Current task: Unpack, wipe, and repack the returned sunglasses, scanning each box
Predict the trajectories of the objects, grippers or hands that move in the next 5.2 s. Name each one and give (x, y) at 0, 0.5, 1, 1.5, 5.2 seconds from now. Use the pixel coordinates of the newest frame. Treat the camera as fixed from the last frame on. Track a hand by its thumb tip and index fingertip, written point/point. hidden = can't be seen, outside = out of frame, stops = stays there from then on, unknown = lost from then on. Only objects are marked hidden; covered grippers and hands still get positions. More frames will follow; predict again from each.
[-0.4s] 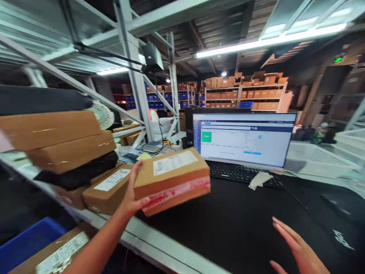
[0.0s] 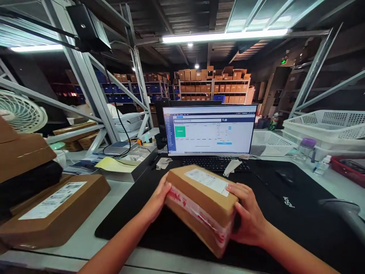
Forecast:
brown cardboard box with red-printed tape: (201, 207) (199, 183) (187, 182) (182, 181) (177, 201)
gray handheld barcode scanner: (345, 212) (345, 212) (345, 212) (243, 200) hidden
slim black utility knife: (263, 181) hidden hidden hidden (249, 171)
left hand: (170, 182)/(171, 173) (191, 185)/(194, 181) (182, 190)/(167, 171) (181, 193)/(159, 172) (178, 217)/(170, 199)
right hand: (222, 220)/(234, 204) (236, 200)/(229, 191) unknown

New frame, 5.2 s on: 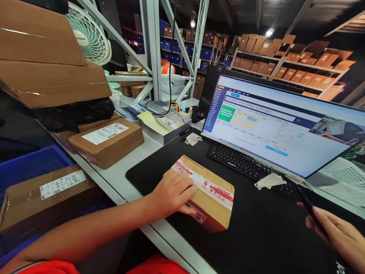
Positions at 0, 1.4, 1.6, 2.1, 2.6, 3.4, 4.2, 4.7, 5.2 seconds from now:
brown cardboard box with red-printed tape: (202, 194) (204, 192) (206, 192) (206, 193) (197, 197) (196, 200) (198, 201) (198, 197) (201, 182)
slim black utility knife: (311, 209) (264, 215) (250, 171) (223, 173) (224, 173) (251, 209) (253, 193) (252, 191) (266, 191)
left hand: (199, 212)/(196, 188) (202, 204)/(193, 186) (209, 201)/(197, 185) (205, 186)/(190, 188) (178, 218)/(184, 204) (207, 178)/(210, 171) (211, 176)/(210, 172) (214, 172)/(209, 171) (189, 164)/(183, 164)
right hand: (314, 208)/(298, 209) (276, 213)/(272, 204) (259, 185)/(251, 171) (222, 182)/(217, 172) (224, 180)/(218, 172) (260, 216)/(244, 202) (263, 199)/(251, 190) (260, 196)/(249, 188) (269, 200)/(258, 184)

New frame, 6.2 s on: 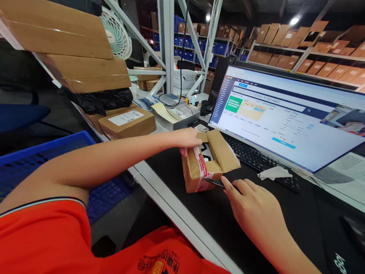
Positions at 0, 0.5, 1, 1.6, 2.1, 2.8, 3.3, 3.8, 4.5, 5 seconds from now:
brown cardboard box with red-printed tape: (205, 162) (206, 162) (206, 163) (205, 162) (205, 161) (202, 161) (198, 162) (195, 161) (202, 163) (205, 164)
slim black utility knife: (216, 183) (221, 180) (214, 184) (225, 176) (211, 182) (278, 171) (295, 182) (309, 190) (309, 198) (309, 198)
left hand: (200, 145)/(193, 145) (198, 144)/(193, 138) (196, 143)/(193, 136) (192, 142)/(190, 131) (191, 142)/(190, 130) (181, 147)/(179, 137) (181, 147)/(190, 146) (176, 148)/(192, 136) (183, 157)/(193, 134) (190, 159)/(191, 140)
right hand: (232, 188)/(223, 178) (237, 185)/(227, 173) (235, 190)/(224, 177) (246, 184)/(234, 170) (231, 188)/(221, 176) (285, 172)/(278, 165) unknown

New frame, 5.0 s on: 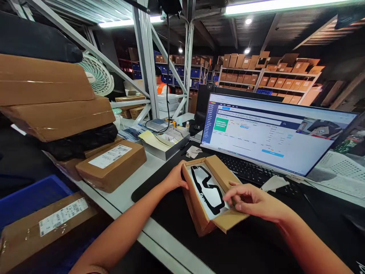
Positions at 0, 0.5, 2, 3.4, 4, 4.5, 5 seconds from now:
brown cardboard box with red-printed tape: (210, 195) (205, 198) (235, 215) (164, 167) (150, 178) (141, 166) (139, 166)
silver box sleeve with sunglasses graphic: (207, 190) (205, 191) hidden (238, 213) (238, 215) (239, 211) (238, 210)
left hand: (192, 191)/(189, 167) (191, 192)/(188, 167) (220, 213)/(228, 166) (154, 176)/(166, 177) (149, 207)/(128, 194) (145, 191)/(104, 189) unknown
right hand: (235, 210)/(223, 202) (219, 227)/(216, 183) (245, 254)/(243, 229) (253, 235)/(259, 197) (253, 233)/(260, 197) (254, 231)/(269, 196) unknown

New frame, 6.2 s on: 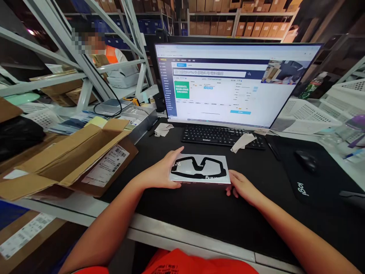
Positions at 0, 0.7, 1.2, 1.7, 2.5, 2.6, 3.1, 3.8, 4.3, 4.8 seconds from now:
silver box sleeve with sunglasses graphic: (200, 170) (203, 163) (191, 160) (163, 159) (164, 165) (161, 162) (155, 151) (150, 151) stops
silver inner box tray: (228, 172) (242, 162) (239, 161) (235, 165) (238, 168) (233, 179) (219, 206) (210, 210) (223, 200) (223, 195)
white paper cards: hidden hidden hidden hidden hidden hidden (229, 153) (235, 146) (230, 143) (227, 142)
left hand: (180, 184)/(184, 147) (181, 176)/(183, 146) (171, 170)/(170, 139) (161, 177)/(145, 129) (165, 174)/(145, 139) (164, 166)/(137, 137) (163, 157)/(133, 135) (192, 246)/(185, 183) (198, 224)/(205, 196) (198, 221)/(203, 192)
right hand: (222, 173)/(225, 181) (248, 160)/(252, 168) (258, 162)/(261, 166) (256, 166)/(257, 167) (254, 175)/(269, 142) (254, 182)/(269, 156) (253, 237)/(240, 258) (250, 152)/(245, 143) (233, 148)/(232, 144) (231, 145)/(230, 147)

